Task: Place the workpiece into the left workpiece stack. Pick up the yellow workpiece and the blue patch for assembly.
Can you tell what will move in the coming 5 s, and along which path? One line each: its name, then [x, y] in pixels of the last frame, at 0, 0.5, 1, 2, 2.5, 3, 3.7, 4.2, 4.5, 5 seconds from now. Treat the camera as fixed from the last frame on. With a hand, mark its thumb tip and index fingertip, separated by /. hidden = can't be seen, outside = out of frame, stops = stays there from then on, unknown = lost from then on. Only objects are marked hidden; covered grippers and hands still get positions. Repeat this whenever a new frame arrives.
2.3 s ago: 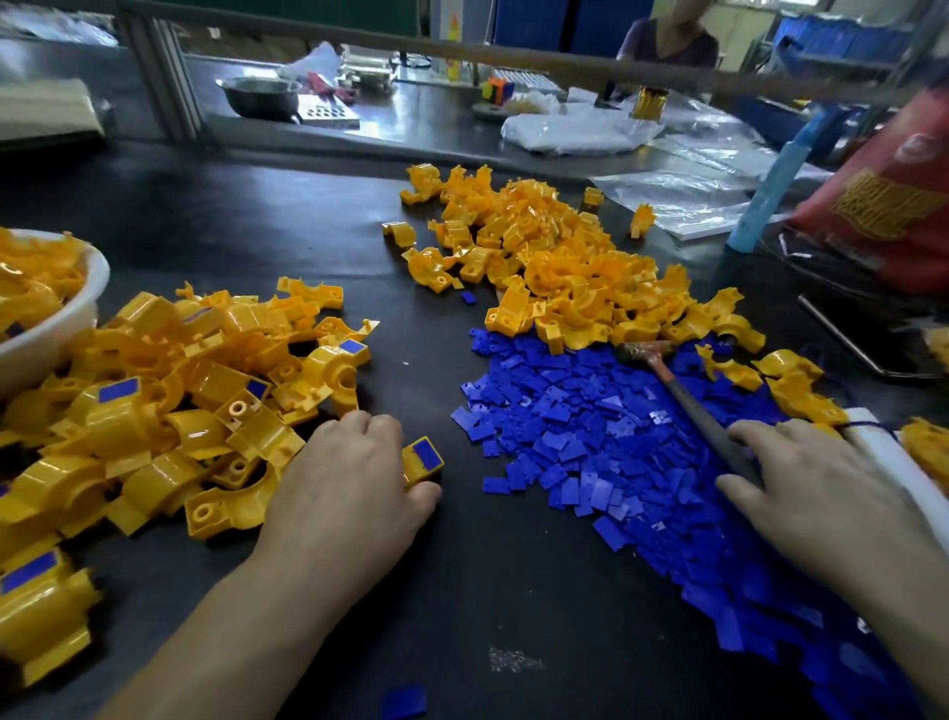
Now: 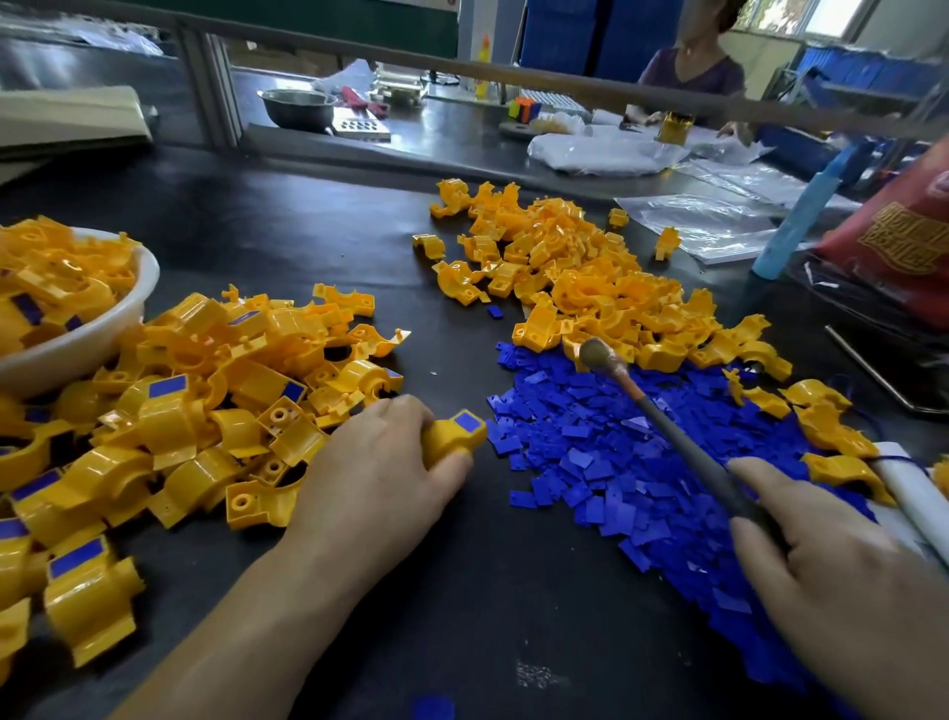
small hammer with grey and orange handle: [685, 445] [750, 467] stops
yellow plastic clamp: [537, 324] [537, 324] [537, 324] [548, 320] [555, 318] [535, 444] [491, 488] [470, 461] [481, 470] [454, 464]
yellow plastic clamp: hidden hidden hidden hidden hidden hidden [645, 339] [607, 412] stops

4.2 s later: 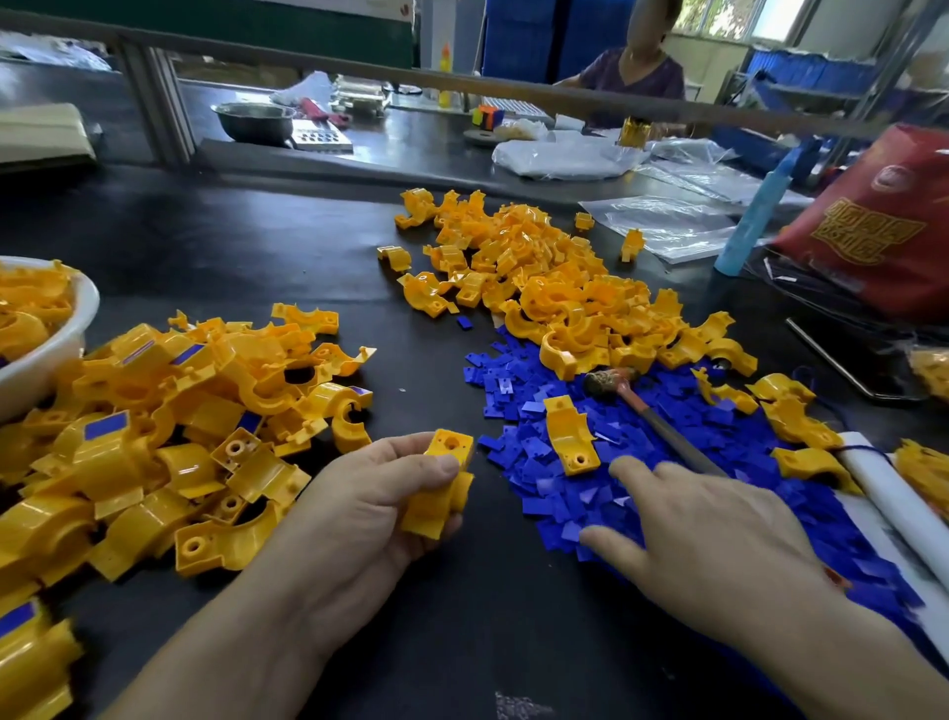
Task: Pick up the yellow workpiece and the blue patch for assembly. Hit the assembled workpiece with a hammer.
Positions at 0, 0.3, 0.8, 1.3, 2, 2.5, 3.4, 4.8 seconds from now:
small hammer with grey and orange handle: [679, 442] [679, 442] [679, 442] [679, 442] [679, 442] [679, 442] [679, 442] [552, 517]
yellow plastic clamp: [437, 487] [449, 495] [423, 489] [447, 495] [467, 489] [496, 503] [501, 524] [417, 480]
blue plastic patch: hidden hidden hidden hidden hidden [506, 473] [510, 476] [434, 462]
left hand: [461, 470]/[459, 442] [470, 500]/[482, 455] [433, 464]/[435, 446] [451, 464]/[458, 454] [467, 468]/[457, 439] [501, 489]/[501, 454] [504, 490]/[507, 470] [438, 480]/[414, 424]
right hand: [570, 521]/[595, 459] [603, 472]/[612, 472] [618, 445]/[613, 426] [628, 434]/[622, 431] [560, 446]/[557, 457] [512, 476]/[515, 486] [511, 482]/[499, 459] [595, 562]/[577, 526]

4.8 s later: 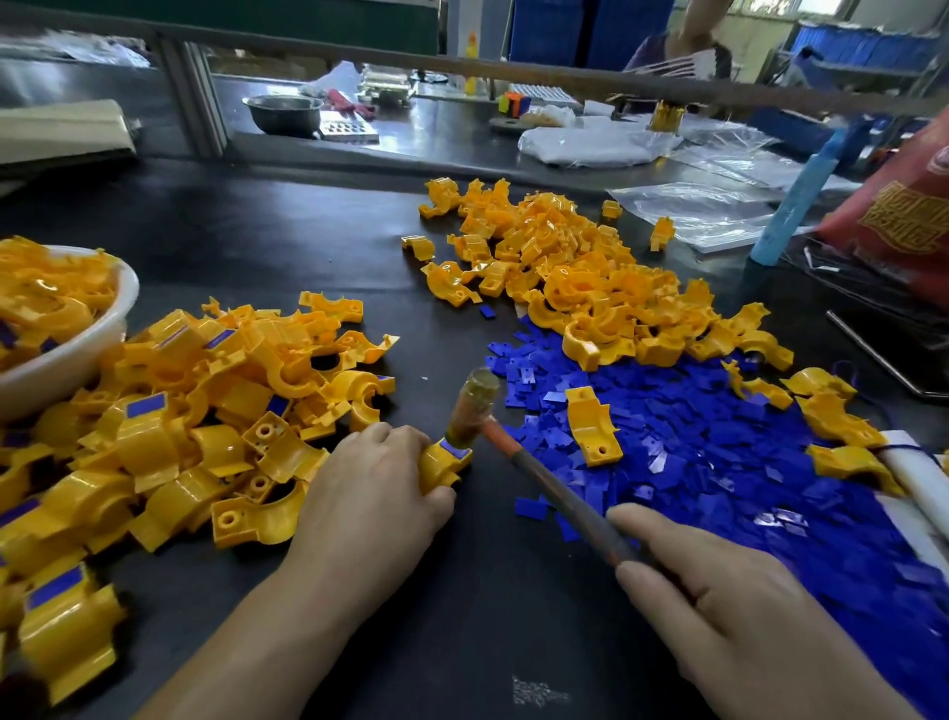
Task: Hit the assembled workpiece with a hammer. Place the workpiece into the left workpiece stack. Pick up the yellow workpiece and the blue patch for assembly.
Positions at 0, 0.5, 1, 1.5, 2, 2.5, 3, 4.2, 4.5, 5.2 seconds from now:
small hammer with grey and orange handle: [571, 505] [569, 465] [611, 455] [714, 428] [738, 449] stops
yellow plastic clamp: [437, 466] [439, 464] [440, 463] [302, 320] [294, 377] stops
yellow plastic clamp: [593, 425] [593, 425] [593, 425] [593, 425] [596, 391] [489, 450] [456, 455] [493, 472] [492, 483] [493, 490]
blue plastic patch: [454, 448] [454, 447] [452, 446] [381, 403] [295, 352] stops
left hand: [457, 466]/[434, 411] [458, 464]/[432, 408] [458, 458]/[430, 404] [252, 315]/[326, 325] [403, 353]/[419, 351] [505, 456]/[509, 426] [447, 412]/[445, 406] [499, 450]/[489, 420] [500, 462]/[499, 430] [493, 458]/[505, 439]
right hand: [614, 551]/[597, 514] [619, 542]/[584, 482] [643, 521]/[619, 469] [697, 444]/[702, 393] [585, 415]/[571, 380] [519, 488]/[517, 397] [540, 456]/[545, 444] [534, 411]/[519, 411] [504, 456]/[496, 435] [513, 452]/[498, 424]

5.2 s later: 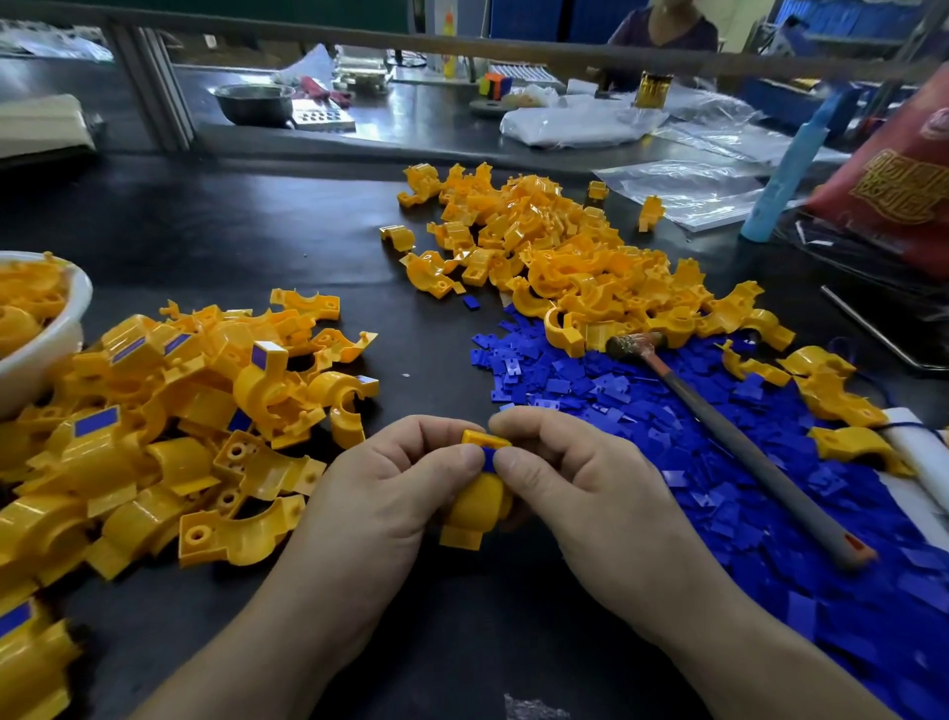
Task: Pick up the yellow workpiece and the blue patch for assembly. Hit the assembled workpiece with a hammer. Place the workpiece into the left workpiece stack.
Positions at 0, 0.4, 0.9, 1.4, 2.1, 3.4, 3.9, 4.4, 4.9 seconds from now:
small hammer with grey and orange handle: [737, 442] [737, 442] [737, 442] [728, 433] [584, 505] [723, 417] [691, 386] [714, 408] [753, 445]
yellow plastic clamp: [476, 497] [482, 506] [465, 505] [443, 480] [440, 463] [307, 321] [261, 391] stops
yellow plastic clamp: [564, 333] [564, 333] [564, 333] [564, 333] [564, 333] [564, 333] [564, 333] [562, 313] [531, 493]
blue plastic patch: [488, 457] [490, 456] [483, 468] [453, 452] [457, 441] hidden [276, 360] stops
left hand: [472, 464]/[488, 441] [477, 456]/[497, 445] [468, 445]/[480, 454] [485, 491]/[432, 432] [457, 463]/[436, 414] [290, 335]/[330, 347] unknown
right hand: [497, 455]/[479, 425] [496, 452]/[478, 431] [519, 440]/[499, 407] [719, 453]/[733, 404] [628, 550]/[614, 520] [742, 457]/[732, 400] [670, 398]/[674, 358] [573, 323]/[571, 318] [541, 492]/[526, 475]

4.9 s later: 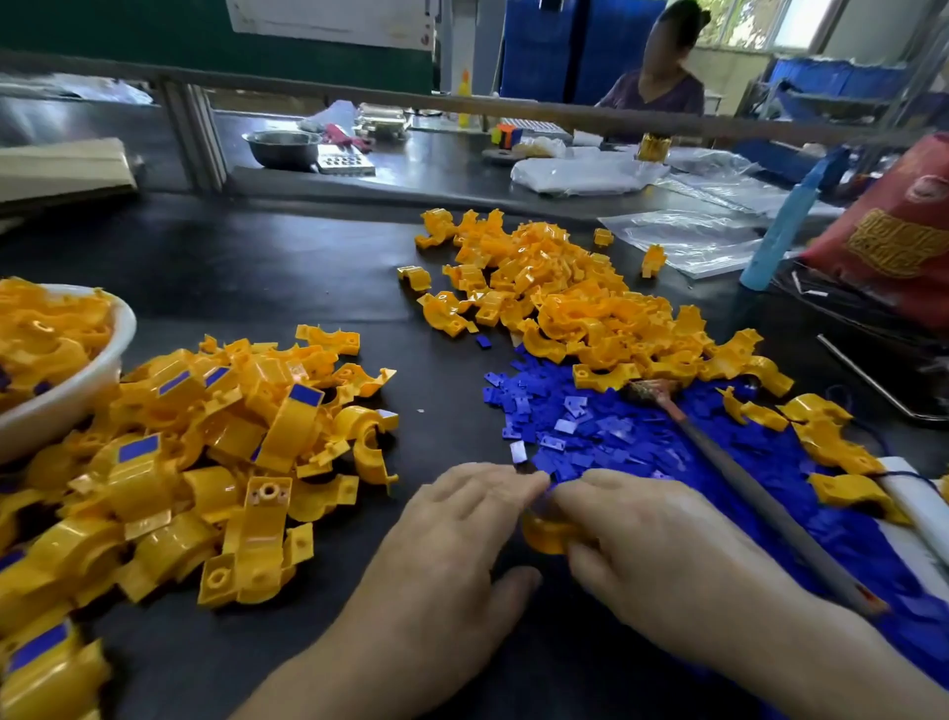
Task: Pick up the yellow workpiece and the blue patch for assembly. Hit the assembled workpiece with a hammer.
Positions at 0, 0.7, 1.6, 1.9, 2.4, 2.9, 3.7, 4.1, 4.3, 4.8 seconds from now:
small hammer with grey and orange handle: [746, 487] [746, 487] [746, 487] [746, 487] [746, 487] [746, 487] [717, 460] [738, 478] [738, 474] [602, 578]
yellow plastic clamp: [549, 530] [479, 516] [499, 511] [512, 523] [520, 539] [522, 560] [478, 532] [468, 522] [462, 513] [459, 509]
blue plastic patch: hidden hidden [534, 482] [517, 497] [522, 490] [520, 507] [488, 523] [486, 512] [480, 501] [479, 498]
left hand: [543, 574]/[563, 459] [499, 492]/[489, 478] [509, 506]/[499, 470] [526, 519]/[520, 473] [517, 508]/[529, 485] [520, 517]/[533, 503] [477, 482]/[475, 458] [496, 524]/[466, 466] [488, 513]/[459, 465] [488, 511]/[458, 464]
right hand: [556, 529]/[541, 513] [586, 483]/[586, 473] [541, 487]/[531, 467] [520, 499]/[514, 497] [525, 503]/[519, 474] [526, 514]/[520, 512] [681, 478]/[700, 425] [718, 505]/[733, 459] [740, 490]/[735, 459] [617, 652]/[584, 626]

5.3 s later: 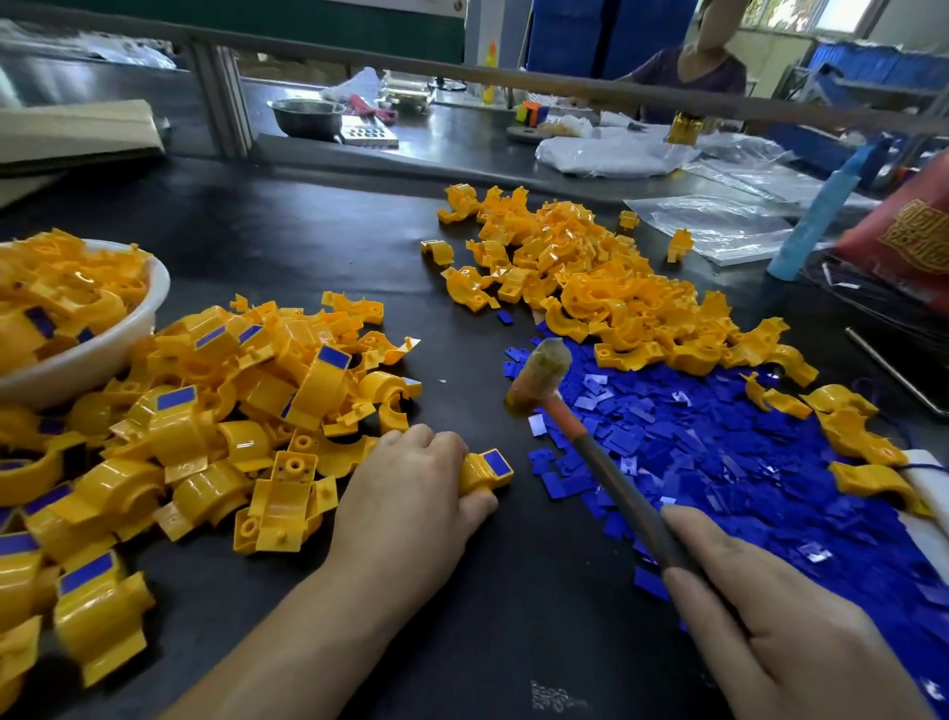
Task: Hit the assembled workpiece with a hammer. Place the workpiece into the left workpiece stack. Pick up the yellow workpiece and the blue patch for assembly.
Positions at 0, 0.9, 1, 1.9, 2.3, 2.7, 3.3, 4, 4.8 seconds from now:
small hammer with grey and orange handle: [626, 494] [760, 435] [749, 440] [768, 446] [782, 451] stops
yellow plastic clamp: [480, 472] [269, 341] hidden hidden hidden hidden hidden hidden hidden
yellow plastic clamp: [627, 355] [627, 355] [627, 355] [630, 311] [582, 448] [549, 490] [501, 473] [511, 481] [532, 490]
left hand: [506, 474]/[476, 428] [210, 312]/[341, 313] [261, 309]/[371, 323] [484, 428]/[495, 404] [541, 453]/[555, 404] [576, 515]/[577, 455] [523, 478]/[509, 446] [533, 472]/[518, 436] [531, 463]/[543, 435]
right hand: [634, 596]/[625, 535] [774, 464]/[769, 421] [760, 454]/[762, 415] [611, 320]/[624, 292] [594, 453]/[555, 436] [549, 484]/[531, 420] [611, 446]/[612, 440] [639, 427]/[625, 416] [541, 464]/[534, 460]

